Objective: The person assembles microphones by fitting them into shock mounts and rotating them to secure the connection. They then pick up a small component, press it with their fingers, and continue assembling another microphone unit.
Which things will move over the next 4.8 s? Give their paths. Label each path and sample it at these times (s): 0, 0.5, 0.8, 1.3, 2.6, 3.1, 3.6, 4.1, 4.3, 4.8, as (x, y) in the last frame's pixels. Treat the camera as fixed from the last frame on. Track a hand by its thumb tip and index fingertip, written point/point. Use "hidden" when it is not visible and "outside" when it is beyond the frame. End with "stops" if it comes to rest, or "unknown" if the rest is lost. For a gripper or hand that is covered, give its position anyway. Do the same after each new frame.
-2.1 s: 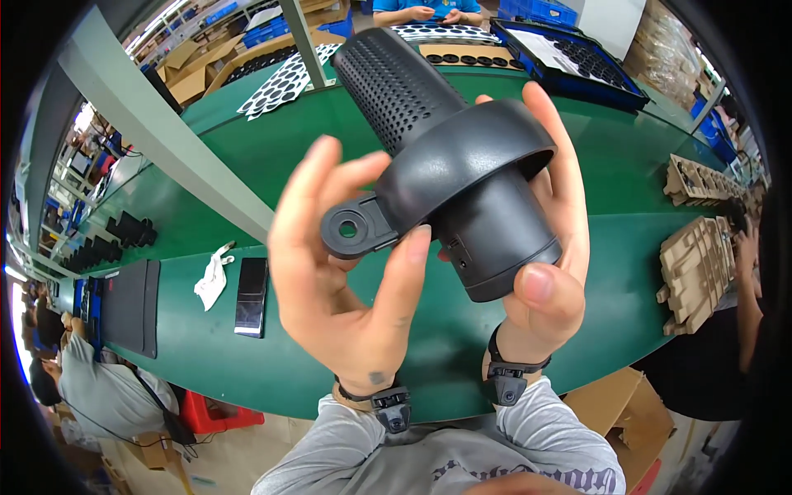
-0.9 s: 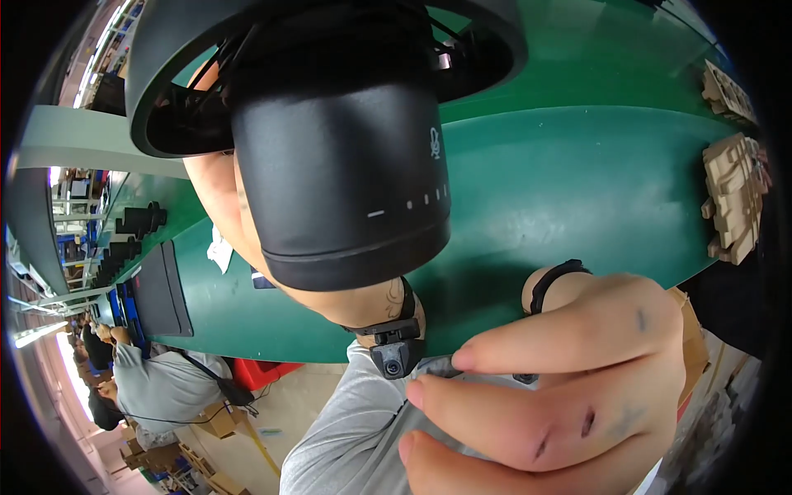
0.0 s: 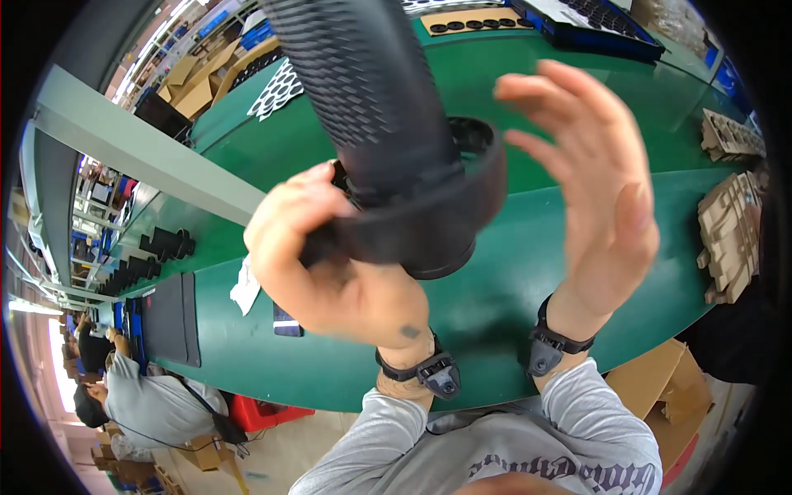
black microphone with shock mount: (390, 148) (554, 154) (567, 172) (499, 109) (504, 132) (515, 129) (537, 185) (569, 196) (548, 198) (549, 205)
left hand: (353, 194)/(303, 185) (441, 218)/(382, 108) (567, 271)/(438, 96) (512, 210)/(324, 103) (499, 224)/(304, 104) (504, 225)/(327, 103) (539, 299)/(387, 103) (481, 295)/(482, 232) (491, 280)/(469, 256) (485, 282)/(478, 269)
right hand: (651, 186)/(547, 68) (570, 222)/(530, 87) (588, 262)/(535, 86) (530, 206)/(537, 186) (549, 223)/(526, 238) (581, 198)/(545, 229) (638, 238)/(617, 92) (621, 213)/(563, 69) (602, 198)/(555, 76) (601, 208)/(557, 82)

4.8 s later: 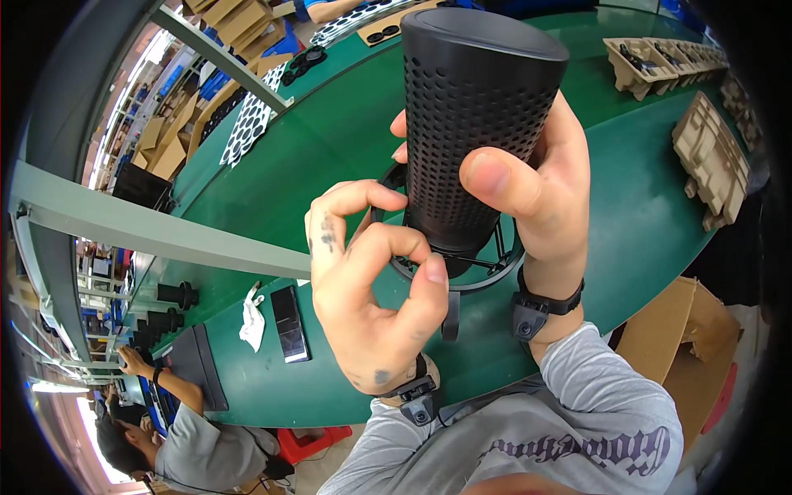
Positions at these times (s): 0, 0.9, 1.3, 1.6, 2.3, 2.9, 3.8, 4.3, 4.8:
black microphone with shock mount: (458, 179) (460, 179) (452, 182) (462, 182) (471, 153) (404, 122) (390, 126) (430, 118) (476, 162)
left hand: (432, 267)/(420, 257) (447, 281)/(435, 275) (439, 279)/(433, 274) (433, 280)/(429, 280) (487, 243)/(354, 104) (448, 215)/(264, 148) (453, 208)/(275, 160) (477, 207)/(295, 149) (480, 261)/(398, 182)
right hand: (471, 167)/(435, 64) (488, 163)/(434, 68) unknown

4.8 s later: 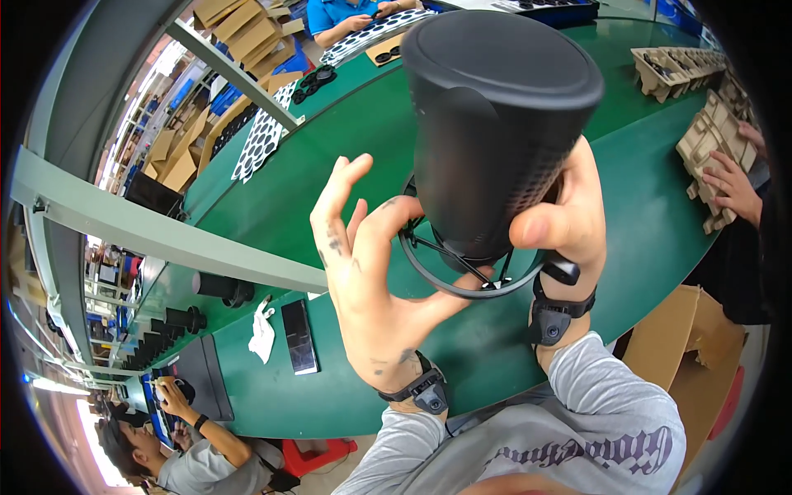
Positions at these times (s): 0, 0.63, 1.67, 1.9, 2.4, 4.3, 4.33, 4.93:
black microphone with shock mount: (480, 179) (487, 198) (457, 161) (441, 155) (459, 162) (510, 196) (510, 195) (600, 107)
left hand: (485, 271)/(411, 198) (498, 288)/(429, 287) (485, 249)/(326, 169) (500, 258)/(307, 191) (517, 279)/(378, 204) (564, 330)/(555, 370) (566, 331)/(556, 369) (478, 427)/(464, 424)
right hand: (523, 234)/(459, 105) (526, 205)/(444, 134) (545, 72)/(430, 64) (511, 82)/(414, 77) (506, 84)/(408, 94) (533, 115)/(402, 80) (532, 115)/(402, 81) (575, 85)/(612, 77)

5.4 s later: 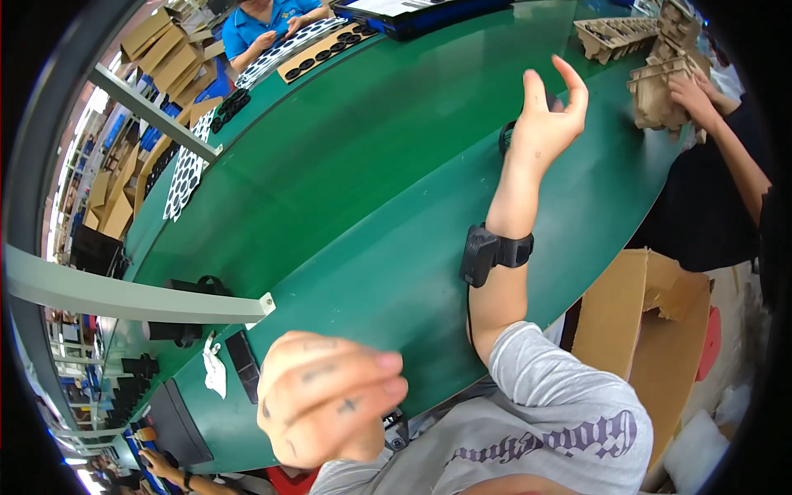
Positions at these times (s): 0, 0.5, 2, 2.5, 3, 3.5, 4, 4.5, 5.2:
black microphone with shock mount: (520, 126) (507, 144) (507, 144) hidden hidden hidden hidden hidden hidden
left hand: (399, 381)/(396, 384) (306, 218)/(326, 214) (313, 250)/(276, 254) (337, 266)/(306, 268) (341, 269)/(305, 273) (313, 261)/(290, 265) (298, 258)/(277, 253) (292, 259)/(267, 257) (291, 256)/(270, 258)
right hand: (531, 74)/(553, 63) (346, 113)/(339, 99) (319, 274)/(313, 244) (354, 290)/(355, 259) (337, 295)/(346, 255) (308, 217)/(300, 230) (307, 213)/(304, 232) (309, 229)/(288, 239) (310, 241)/(299, 241)

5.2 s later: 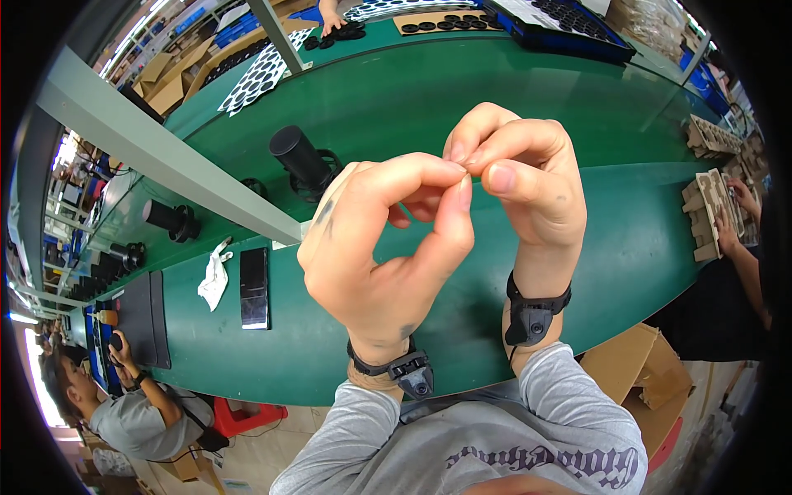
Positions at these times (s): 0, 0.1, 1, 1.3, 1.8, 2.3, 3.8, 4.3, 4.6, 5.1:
left hand: (443, 181)/(432, 171) (440, 180)/(429, 169) (451, 188)/(449, 175) (445, 187)/(444, 179) (445, 181)/(440, 172) (441, 184)/(441, 174) (436, 181)/(443, 164) (435, 184)/(443, 163) (446, 193)/(456, 168) (433, 189)/(442, 162)
right hand: (493, 175)/(475, 169) (495, 181)/(475, 175) (491, 199)/(487, 181) (477, 198)/(478, 180) (498, 184)/(478, 173) (478, 196)/(478, 176) (493, 187)/(475, 172) (492, 187)/(475, 176) (498, 189)/(479, 177) (488, 187)/(469, 178)

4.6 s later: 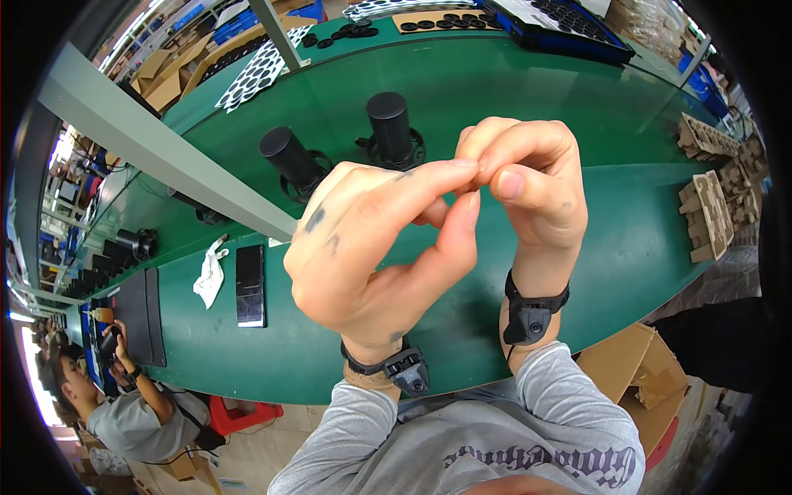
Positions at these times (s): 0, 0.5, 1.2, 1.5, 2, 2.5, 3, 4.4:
left hand: (446, 190)/(457, 164) (433, 186)/(443, 158) (431, 196)/(435, 167) (439, 200)/(437, 175) (445, 192)/(440, 176) (442, 194)/(444, 177) (423, 186)/(429, 179) (432, 194)/(432, 179)
right hand: (499, 185)/(479, 174) (488, 184)/(469, 175) (489, 186)/(461, 188) (499, 179)/(465, 192) (497, 183)/(468, 180) (494, 188)/(471, 181) (487, 184)/(462, 179) (475, 191)/(465, 178)

